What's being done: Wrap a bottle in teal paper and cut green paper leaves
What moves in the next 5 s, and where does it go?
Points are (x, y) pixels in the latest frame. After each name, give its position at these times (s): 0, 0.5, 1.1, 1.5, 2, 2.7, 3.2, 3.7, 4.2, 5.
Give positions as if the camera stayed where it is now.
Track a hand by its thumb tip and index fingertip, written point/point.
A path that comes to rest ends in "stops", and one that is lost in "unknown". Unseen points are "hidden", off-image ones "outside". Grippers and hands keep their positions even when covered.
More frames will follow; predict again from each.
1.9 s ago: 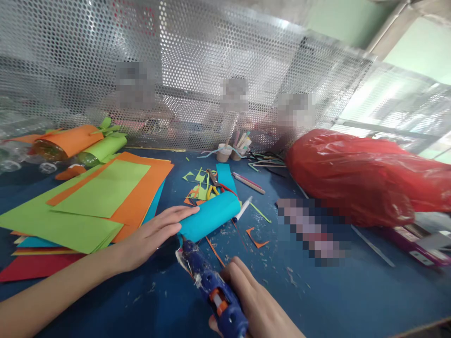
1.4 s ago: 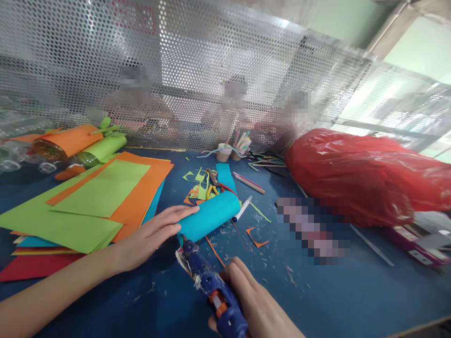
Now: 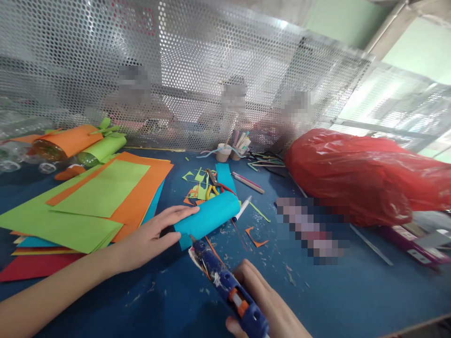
bottle wrapped in teal paper: (208, 218) (208, 218) (208, 218) (205, 220) (205, 213) (210, 206) (207, 192) (203, 218) (200, 221) (194, 209)
blue hot glue gun: (230, 289) (225, 286) (239, 279) (288, 225) (265, 222) (269, 216) stops
left hand: (180, 230)/(198, 210) (178, 226)/(196, 211) (179, 228)/(197, 211) (185, 251)/(197, 210) (185, 240)/(194, 199) (187, 227)/(198, 196) (179, 192)/(153, 159) (167, 182)/(150, 161) (171, 184)/(158, 164) (185, 194)/(193, 192)
right hand: (220, 306)/(228, 295) (220, 304)/(226, 292) (234, 303)/(234, 286) (282, 236)/(282, 225) (266, 230)/(266, 223) (238, 183)/(235, 176) (235, 190)/(226, 183) (227, 232)/(208, 202) (220, 240)/(205, 202) (215, 217)/(205, 201)

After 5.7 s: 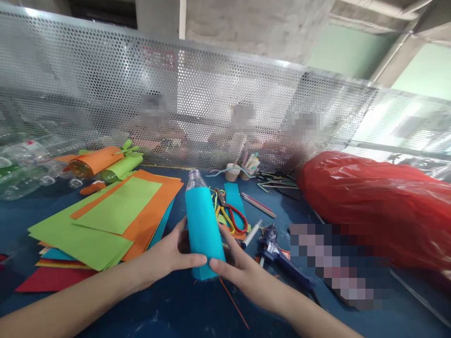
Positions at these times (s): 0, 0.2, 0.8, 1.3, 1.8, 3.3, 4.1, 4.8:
bottle wrapped in teal paper: (204, 229) (204, 228) (208, 228) (210, 242) (202, 245) (207, 258) stops
blue hot glue gun: (276, 253) (276, 253) (276, 253) (276, 253) (276, 253) (275, 253) (282, 286) (277, 268)
left hand: (206, 255)/(204, 216) (206, 259)/(204, 214) (209, 255)/(196, 213) (204, 247)/(210, 219) (202, 261)/(206, 225) (205, 273)/(223, 248) (207, 273)/(221, 242) (206, 273)/(219, 241)
right hand: (212, 259)/(213, 221) (212, 256)/(214, 224) (220, 251)/(208, 228) (229, 245)/(211, 225) (234, 233)/(226, 225) (276, 265)/(277, 253) (279, 315)/(267, 278) (274, 275)/(265, 300)

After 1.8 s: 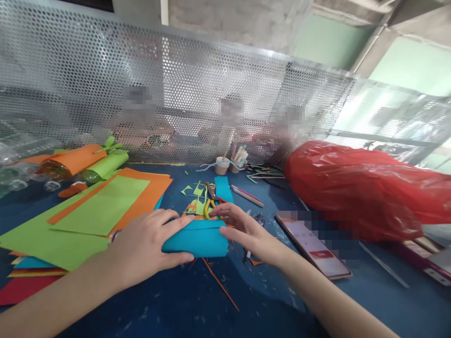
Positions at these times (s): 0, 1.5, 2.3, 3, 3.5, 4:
bottle wrapped in teal paper: (190, 238) (195, 250) stops
blue hot glue gun: (256, 225) (261, 239) (265, 269) (259, 253) (252, 250) (254, 248)
left hand: (190, 253)/(194, 218) (194, 265)/(211, 239) (195, 265)/(209, 233) (195, 265)/(207, 233) (195, 265)/(203, 230) (195, 265)/(203, 231)
right hand: (219, 223)/(213, 217) (263, 250)/(265, 239) (262, 295)/(252, 263) (257, 260)/(250, 283) (251, 256)/(250, 287) (252, 255)/(254, 288)

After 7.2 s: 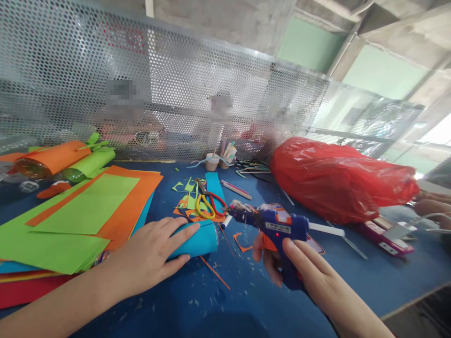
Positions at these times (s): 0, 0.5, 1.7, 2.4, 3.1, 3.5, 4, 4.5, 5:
bottle wrapped in teal paper: (188, 241) (187, 242) (187, 240) (188, 241) (196, 221) (201, 227) (195, 239) (200, 242) (221, 220)
blue hot glue gun: (279, 227) (256, 221) (260, 220) stops
left hand: (188, 255)/(199, 227) (187, 256)/(192, 226) (189, 253)/(197, 236) (188, 253)/(192, 244) (182, 244)/(201, 243) (186, 218)/(196, 213) (192, 233)/(197, 222) (196, 256)/(203, 227) (200, 273)/(201, 224)
right hand: (276, 236)/(254, 251) (260, 234)/(258, 222) (225, 235)/(207, 230) (229, 236)/(213, 236) (222, 240)/(213, 216) (218, 236)/(206, 229) (213, 263)/(198, 240) (213, 283)/(196, 240) (214, 255)/(217, 214)

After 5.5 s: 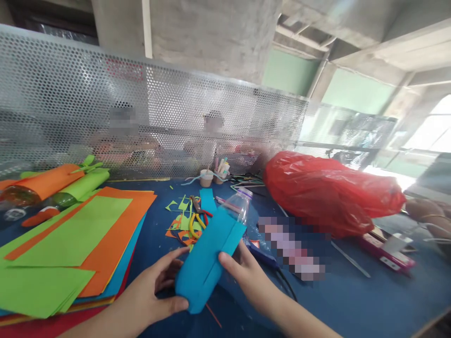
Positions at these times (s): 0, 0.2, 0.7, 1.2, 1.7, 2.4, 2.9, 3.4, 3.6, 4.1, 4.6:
bottle wrapped in teal paper: (211, 255) (209, 260) (187, 225) (168, 215) (173, 211) (171, 202) (161, 200) stops
teal paper strip: (207, 199) (207, 199) (207, 199) (207, 199) (207, 199) (218, 206) (204, 225) (183, 231) (175, 241) (184, 238) (177, 247)
teal paper strip: hidden hidden hidden hidden hidden hidden (198, 193) (203, 221) (216, 207) (214, 203) (195, 252)
left hand: (186, 300)/(190, 251) (183, 308)/(191, 247) (177, 260)/(181, 235) (167, 235)/(158, 225) (171, 239)/(161, 214) (164, 214)/(161, 200) (178, 212)/(182, 211) (184, 227)/(183, 211) (181, 234)/(184, 224) (183, 229)/(186, 222) (189, 231)/(194, 223)
right hand: (220, 250)/(213, 231) (218, 242)/(210, 232) (246, 248)/(242, 236) (253, 244)/(244, 232) (220, 214)/(220, 207) (213, 193)/(214, 189) (207, 210)/(201, 198) (204, 219)/(196, 209) (217, 200)/(212, 186) (211, 202)/(205, 192) (193, 232)/(184, 213)

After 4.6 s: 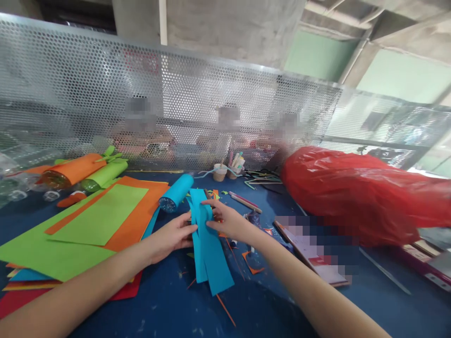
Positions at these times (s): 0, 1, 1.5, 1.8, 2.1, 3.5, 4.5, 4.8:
teal paper strip: (197, 239) hidden hidden hidden hidden hidden (215, 213) (215, 213)
teal paper strip: (214, 246) (222, 213) (218, 202) stops
small green paper sheet: (102, 215) (103, 205) (170, 253) (209, 265) (204, 259) (204, 267) (199, 274) (204, 287)
left hand: (204, 224)/(209, 217) (134, 209)/(134, 200) unknown
right hand: (207, 225)/(199, 206) (226, 202)/(223, 196) (197, 229)/(197, 218) (219, 227)/(210, 211) (221, 226)/(216, 214) (217, 251)/(208, 247) (235, 280)/(218, 277) (240, 316)/(221, 304)

